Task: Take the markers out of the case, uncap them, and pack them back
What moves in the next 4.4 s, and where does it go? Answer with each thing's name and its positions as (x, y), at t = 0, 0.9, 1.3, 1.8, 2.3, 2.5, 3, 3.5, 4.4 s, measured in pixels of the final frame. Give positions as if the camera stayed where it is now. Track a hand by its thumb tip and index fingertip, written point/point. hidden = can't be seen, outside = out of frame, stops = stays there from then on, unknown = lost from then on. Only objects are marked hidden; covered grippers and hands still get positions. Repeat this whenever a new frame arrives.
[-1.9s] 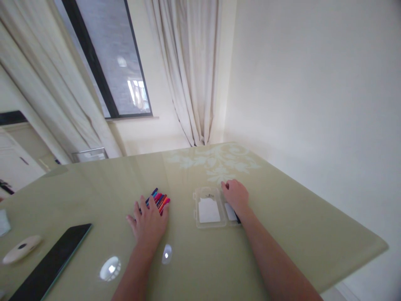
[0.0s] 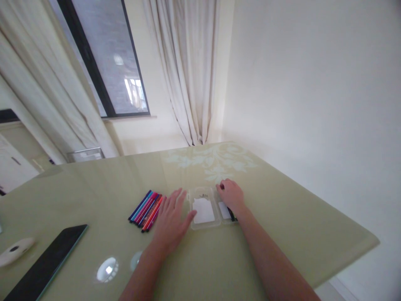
dark green marker: hidden hidden hidden (236, 204) (236, 204) (236, 204) (238, 208) (239, 212) (203, 204)
bright green marker: hidden (235, 208) (235, 208) (235, 208) (235, 208) (235, 208) (235, 208) (236, 212) (199, 205)
lime yellow marker: hidden (234, 215) (226, 207) (204, 205) (174, 206) (167, 209) (160, 215) stops
black marker: (231, 212) (231, 212) (223, 204) (203, 206) (190, 209) (182, 210) (157, 214) stops
left hand: (191, 210)/(185, 193) (207, 229)/(206, 212) (208, 229)/(204, 205) (201, 219)/(204, 198) (168, 210)/(173, 202) (167, 209)/(166, 204) (200, 219)/(196, 204) (205, 225)/(204, 210) (197, 214)/(199, 202)
right hand: (219, 185)/(221, 191) (210, 181)/(224, 191) (232, 167)/(232, 184) (205, 185)/(207, 201) (224, 171)/(216, 177) (234, 168)/(229, 181) (223, 178)/(226, 188) (221, 178)/(226, 188) (196, 186)/(201, 200)

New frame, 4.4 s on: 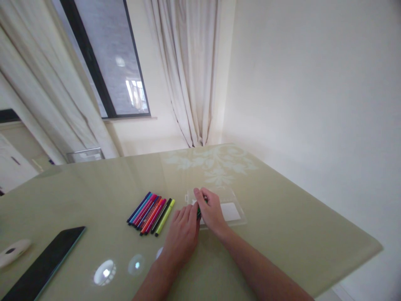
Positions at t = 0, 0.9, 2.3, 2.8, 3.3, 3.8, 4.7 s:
clear plastic marker case: (217, 208) (217, 209) (242, 197) stops
dark green marker: (203, 207) hidden (170, 215) (179, 211) (175, 216) (182, 225) (189, 234)
bright green marker: (199, 210) (164, 213) (152, 221) (152, 221) (152, 221) (152, 221) (175, 213)
left hand: (196, 217)/(199, 204) (170, 209)/(157, 198) (177, 208)/(177, 209) (187, 207)/(189, 209) (183, 216)/(185, 210) (185, 225)/(186, 224) (183, 207)/(183, 209)
right hand: (196, 188)/(201, 203) (192, 203)/(192, 201) (228, 188)/(222, 183) (189, 203)/(187, 207) (199, 197)/(195, 196) (202, 198)/(197, 198) (188, 205)/(181, 204)

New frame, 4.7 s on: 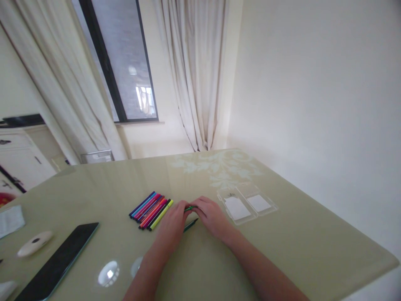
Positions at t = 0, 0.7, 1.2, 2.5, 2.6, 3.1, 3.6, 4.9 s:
bright green marker: (182, 213) (178, 222) (190, 232) (190, 235) stops
lime yellow marker: (162, 215) (162, 215) (162, 215) (171, 215) (177, 221) (187, 231) stops
black marker: (159, 214) (159, 214) (159, 214) hidden hidden (166, 213) (184, 213) (186, 228)
lime yellow marker cap: hidden hidden hidden (204, 193) (204, 198) (203, 205) hidden (203, 201)
left hand: (189, 209)/(189, 211) (186, 213)/(184, 210) (197, 234)/(193, 231) (187, 211)/(181, 210) (186, 215)/(183, 212) (171, 207)/(169, 206) (192, 210)/(192, 214) (191, 220)/(187, 226)
right hand: (193, 207)/(186, 206) (205, 199)/(203, 199) (203, 204)/(201, 205) (204, 195)/(201, 194) (204, 198)/(202, 197) (206, 205)/(204, 204) (195, 206)/(189, 207) (205, 207)/(204, 207)

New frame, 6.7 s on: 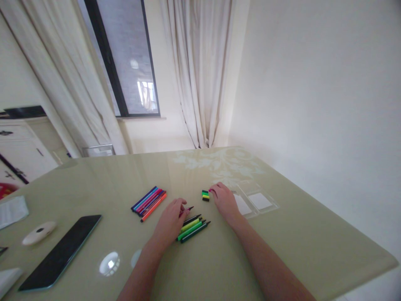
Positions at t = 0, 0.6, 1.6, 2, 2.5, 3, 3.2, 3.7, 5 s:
orange marker: (154, 207) (160, 207) (172, 208) (180, 219) stops
reddish brown marker: (152, 205) (152, 205) (152, 205) (152, 205) (168, 199) (187, 204) (187, 204) (183, 206) (180, 216)
navy blue marker: (151, 203) (151, 203) (151, 203) (151, 203) (151, 203) (151, 203) (151, 203) (151, 203) (165, 198)
magenta marker cap: (212, 191) (214, 197) hidden hidden hidden hidden hidden hidden (215, 199)
orange marker cap: hidden hidden (201, 198) (214, 197) (214, 197) hidden hidden hidden (215, 196)
reddish brown marker cap: hidden hidden hidden hidden hidden hidden hidden (200, 199) (215, 193)
left hand: (187, 209)/(187, 206) (163, 202)/(160, 203) (190, 205)/(180, 205) (181, 203)/(179, 207) (169, 198)/(170, 198) (192, 207)/(192, 206) (191, 207)/(194, 204) (193, 205)/(192, 199) (168, 194)/(170, 192)
right hand: (212, 190)/(209, 192) (213, 193)/(212, 193) (200, 198)/(195, 198) (215, 197)/(214, 199) (214, 196)/(215, 198) (198, 202)/(194, 198) (197, 203)/(191, 201) (199, 201)/(194, 200) (223, 192)/(218, 193)

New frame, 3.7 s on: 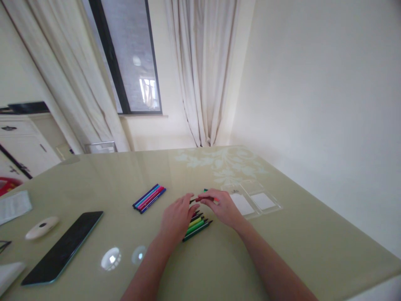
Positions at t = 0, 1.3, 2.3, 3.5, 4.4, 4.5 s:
reddish brown marker: (185, 205) (181, 215) stops
navy blue marker: (154, 201) (166, 196) (183, 206) (178, 213) stops
crimson red marker: (151, 199) (151, 199) (151, 199) (161, 200) (166, 202) (166, 205)
reddish brown marker cap: (202, 197) (217, 192) stops
navy blue marker cap: hidden hidden (200, 195) (216, 197) (218, 200) (218, 200)
left hand: (194, 204)/(193, 198) (169, 192)/(171, 190) (193, 201)/(192, 194) (159, 198)/(158, 199) (182, 198)/(175, 195) (181, 200)/(175, 200)
right hand: (201, 200)/(196, 199) (224, 191)/(220, 192) (204, 195)/(201, 193) (215, 195)/(213, 196) (218, 181)/(215, 183) (219, 182)/(217, 183)

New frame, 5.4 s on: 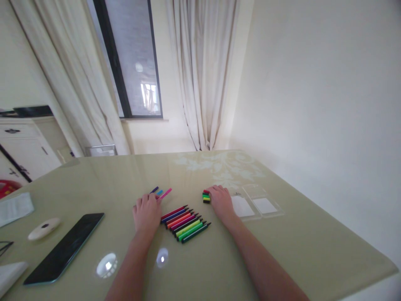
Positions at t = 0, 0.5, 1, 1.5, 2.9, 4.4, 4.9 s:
pink marker: (161, 198) (186, 207) (161, 201) (172, 210) stops
light blue marker: (152, 201) (152, 201) (152, 201) (152, 198) (189, 198) (166, 209) (167, 208)
pink marker cap: hidden hidden (215, 189) (216, 200) hidden (217, 204) hidden
light blue marker cap: hidden hidden hidden hidden hidden (216, 195) (206, 205)
left hand: (158, 198)/(159, 199) (193, 207)/(191, 203) (177, 197)/(170, 201) (155, 198)/(153, 194) (186, 200)/(189, 200) (168, 202)/(171, 198) (154, 199)/(147, 195)
right hand: (210, 193)/(206, 192) (195, 204)/(187, 203) (212, 189)/(209, 189) (219, 203)/(217, 204) (198, 200)/(195, 194) (214, 196)/(214, 195) (207, 206)/(206, 206)

